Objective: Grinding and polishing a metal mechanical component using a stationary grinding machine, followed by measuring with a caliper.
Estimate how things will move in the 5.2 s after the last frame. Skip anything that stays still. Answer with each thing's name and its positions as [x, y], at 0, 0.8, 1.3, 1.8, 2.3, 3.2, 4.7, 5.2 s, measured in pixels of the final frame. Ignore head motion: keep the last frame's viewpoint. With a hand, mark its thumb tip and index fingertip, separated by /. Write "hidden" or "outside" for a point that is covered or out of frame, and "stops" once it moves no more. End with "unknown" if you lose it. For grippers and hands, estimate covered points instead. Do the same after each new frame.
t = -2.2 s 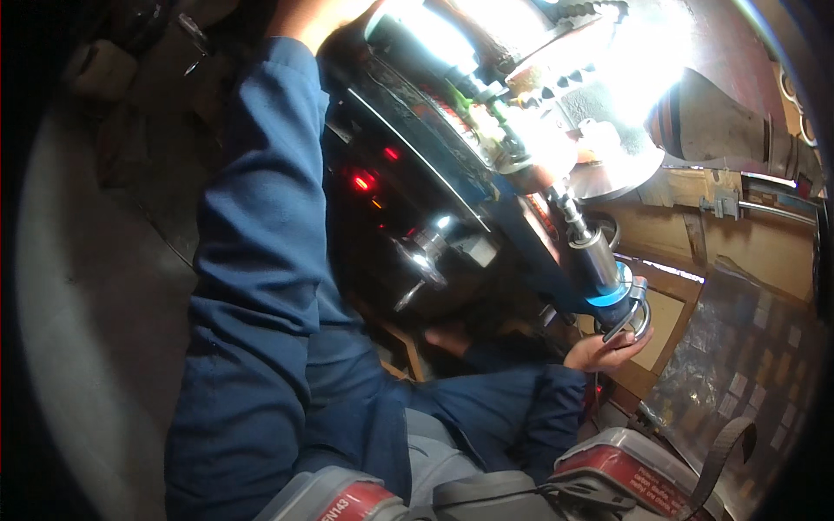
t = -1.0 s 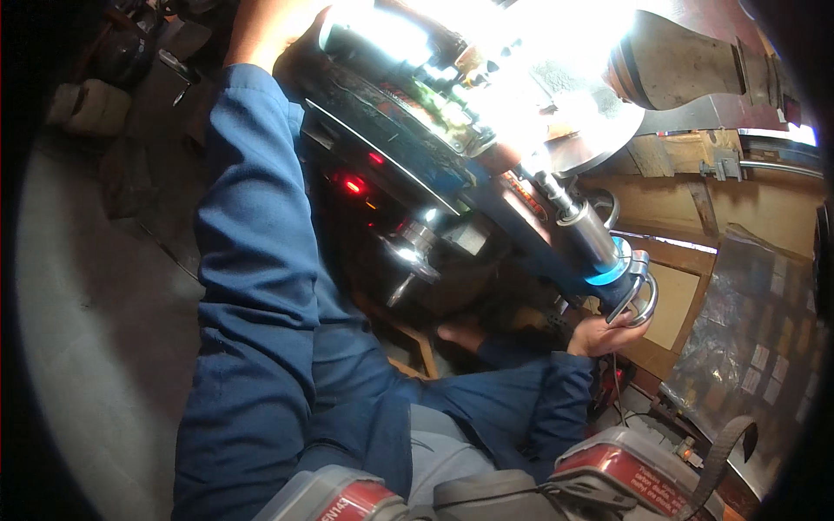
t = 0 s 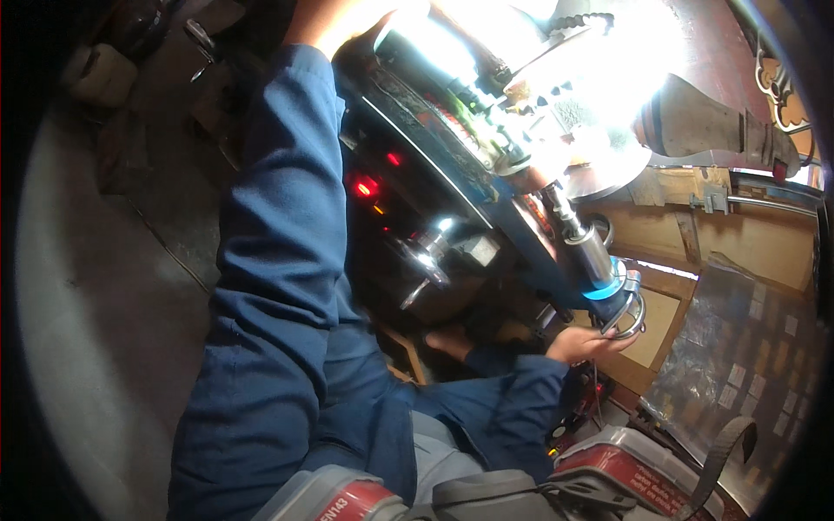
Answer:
rocking steel cradle holding a camshaft: [530, 172] [540, 171] [544, 170] [541, 171] [531, 174] [522, 174] [486, 156] [526, 171]
right hand: [616, 331]/[640, 329] [645, 298]/[642, 289] [621, 279]/[611, 287] [637, 284]/[625, 286] [645, 319]/[648, 305] [640, 295]/[637, 285] [675, 295]/[679, 295] [642, 320]/[650, 306]

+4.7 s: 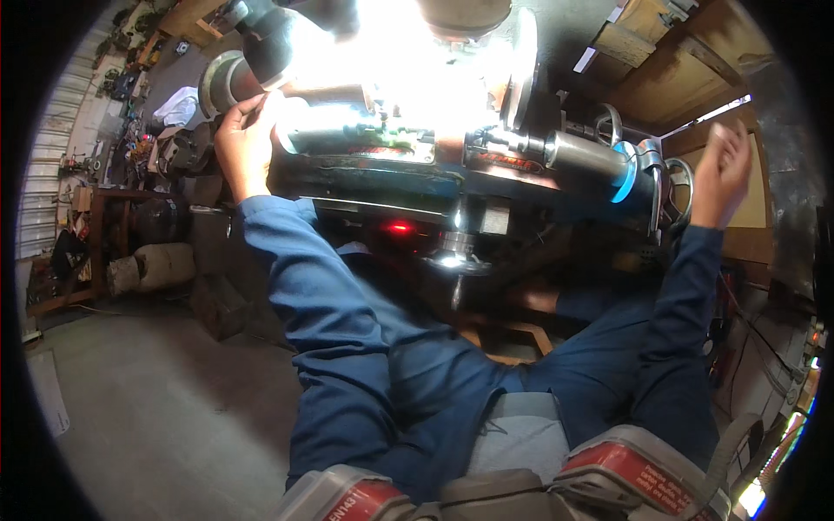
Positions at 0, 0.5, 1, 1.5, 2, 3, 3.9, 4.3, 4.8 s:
small chrome spindle handwheel: [676, 193] [678, 188] [677, 186] [658, 182] [669, 178] hidden hidden [681, 207] [681, 207]
rocking steel cradle holding a camshaft: [450, 143] [449, 143] [447, 145] [444, 137] [450, 136] [450, 146] [450, 167] [468, 160] [498, 142]
left hand: [273, 99]/[267, 97] [271, 102]/[264, 98] [268, 105]/[261, 99] [274, 96]/[270, 98] [278, 95]/[271, 96] [270, 108]/[268, 104] [234, 123]/[250, 131] [237, 112]/[261, 118] [191, 134]/[220, 114]
right hand: [714, 133]/[724, 130] [698, 186]/[700, 165] [681, 151]/[677, 151] [645, 159]/[647, 156] [677, 148]/[676, 150] [613, 187]/[616, 133] [607, 201]/[604, 184] [615, 210]/[604, 176] [613, 197]/[597, 162]

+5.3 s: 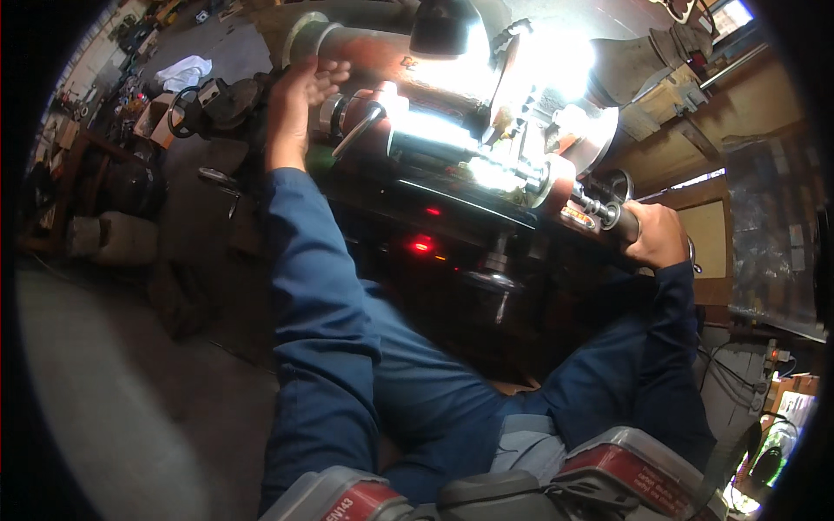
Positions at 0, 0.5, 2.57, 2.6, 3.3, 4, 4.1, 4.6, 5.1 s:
small chrome spindle handwheel: [676, 253] [676, 253] [676, 253] [676, 253] [676, 253] [669, 243] [669, 240] stops
rocking steel cradle holding a camshaft: [555, 186] [552, 184] [528, 182] [527, 183] [525, 177] [552, 178] [556, 183] [550, 179] [550, 179]
left hand: [314, 52]/[333, 65] [412, 79]/[394, 64] [395, 87]/[385, 84] [395, 87]/[385, 84] [398, 81]/[387, 74] [401, 77]/[387, 73] [393, 57]/[384, 55] [380, 202]/[370, 198] [382, 194]/[379, 198]
right hand: [633, 240]/[629, 215] [714, 235]/[727, 226] [497, 331]/[473, 319] [497, 332]/[472, 321] [565, 300]/[566, 292] [680, 234]/[684, 221] [680, 229]/[683, 218] [666, 214]/[664, 214] [673, 219]/[673, 213]

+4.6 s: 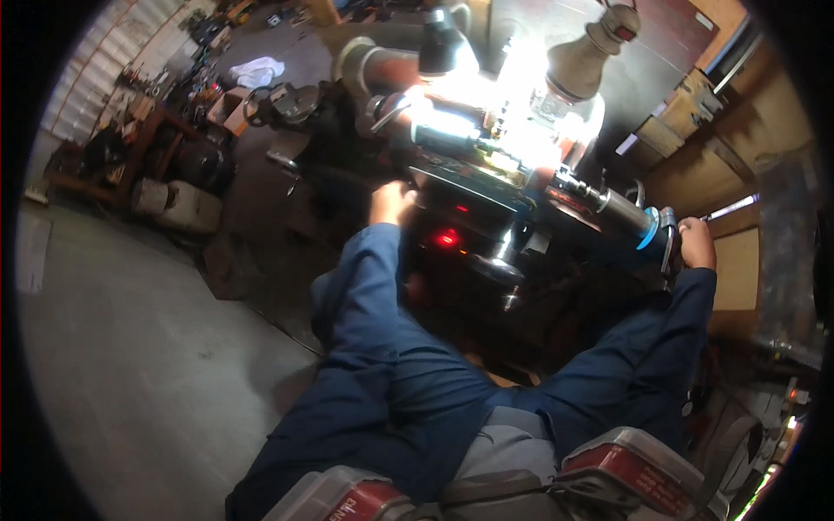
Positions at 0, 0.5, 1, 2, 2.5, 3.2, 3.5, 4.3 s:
left hand: [412, 193]/[405, 190] [414, 186]/[412, 190] [413, 185]/[410, 170] [409, 178]/[407, 180] [406, 184]/[409, 183] [397, 193]/[387, 189] [351, 270]/[326, 251] [348, 256]/[331, 240]
right hand: [682, 224]/[682, 226] [688, 227]/[689, 223] [691, 233]/[694, 223] [687, 225]/[686, 222] [685, 227]/[683, 226] [691, 246]/[700, 232] [689, 227]/[688, 221] [685, 262]/[695, 253]

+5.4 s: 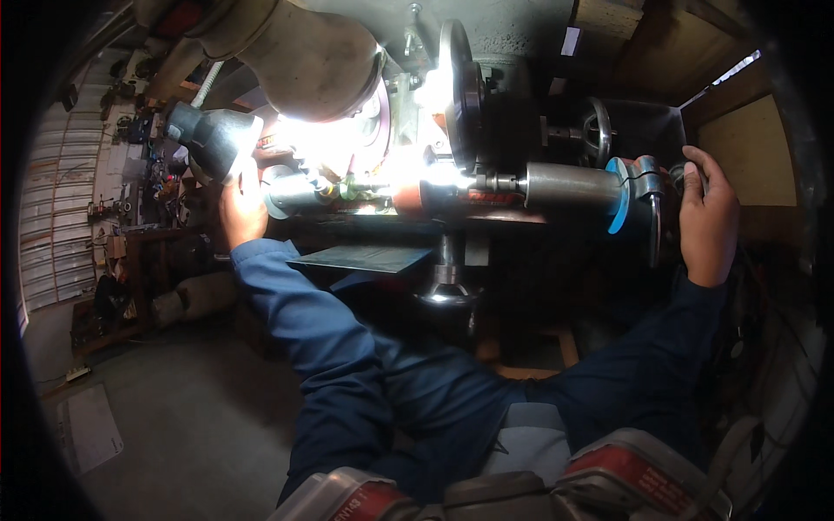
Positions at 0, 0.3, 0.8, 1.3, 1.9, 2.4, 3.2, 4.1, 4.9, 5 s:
left hand: [249, 164]/[251, 160] [247, 165]/[247, 157] [238, 183]/[237, 181] [240, 181]/[239, 177] [240, 183]/[239, 178] [243, 170]/[243, 163] [251, 173]/[243, 166] [249, 175]/[241, 168] [243, 178]/[240, 170] [243, 179]/[239, 171]
right hand: [696, 164]/[690, 150] [700, 196]/[700, 177] [706, 182]/[700, 166] [686, 149]/[683, 154] [659, 148]/[678, 176] [685, 144]/[695, 158] [704, 191]/[707, 165] [693, 162]/[686, 153] [706, 209]/[713, 186] [706, 200]/[711, 175]

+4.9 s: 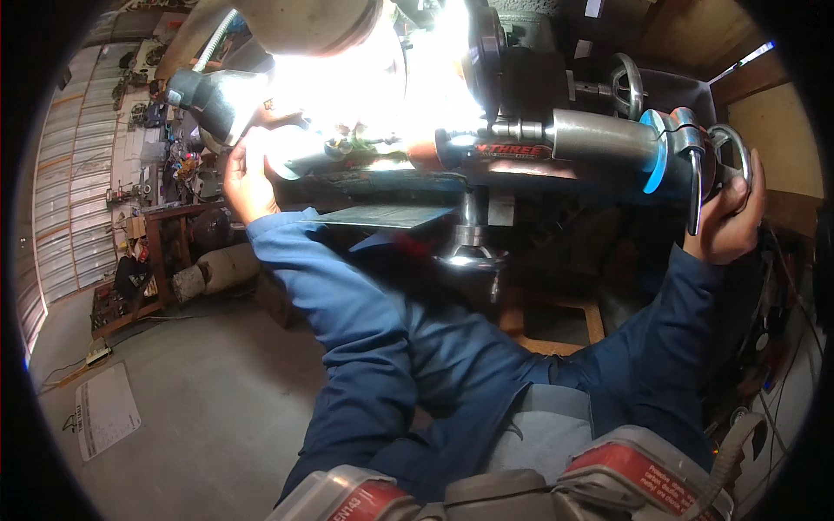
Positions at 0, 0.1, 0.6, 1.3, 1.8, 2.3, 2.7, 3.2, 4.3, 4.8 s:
right hand: [744, 178]/[750, 156] [744, 168]/[749, 143] [747, 178]/[751, 155] [739, 149]/[739, 127] [749, 175]/[748, 152] [745, 173]/[746, 151] [747, 175]/[745, 149] [736, 136]/[732, 121] [733, 124]/[729, 115] [738, 137]/[734, 125]

